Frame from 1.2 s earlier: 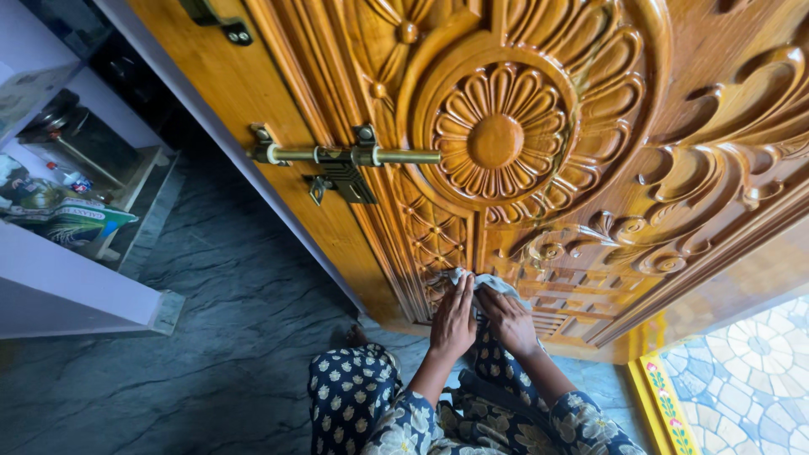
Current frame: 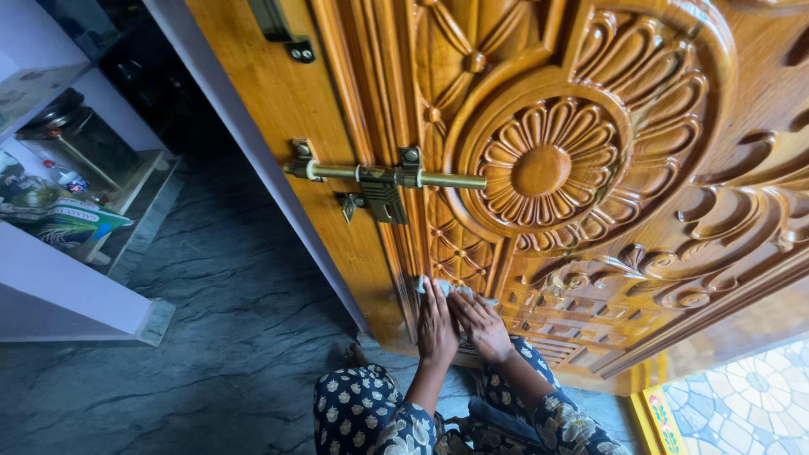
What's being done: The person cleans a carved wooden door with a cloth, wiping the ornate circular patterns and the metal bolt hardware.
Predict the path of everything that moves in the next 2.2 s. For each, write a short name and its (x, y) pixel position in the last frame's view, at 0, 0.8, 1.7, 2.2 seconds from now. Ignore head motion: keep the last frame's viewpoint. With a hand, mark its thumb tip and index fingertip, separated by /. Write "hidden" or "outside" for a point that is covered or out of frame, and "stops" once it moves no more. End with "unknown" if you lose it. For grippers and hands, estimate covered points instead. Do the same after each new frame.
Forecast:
light grey cloth: (451, 293) (404, 251) (398, 250) (414, 283)
left hand: (450, 312)/(431, 281) (417, 274)/(387, 250) (383, 274)/(368, 264) (429, 295)/(397, 276)
right hand: (462, 325)/(451, 299) (415, 282)/(403, 263) (433, 272)/(432, 249) (474, 258)/(474, 236)

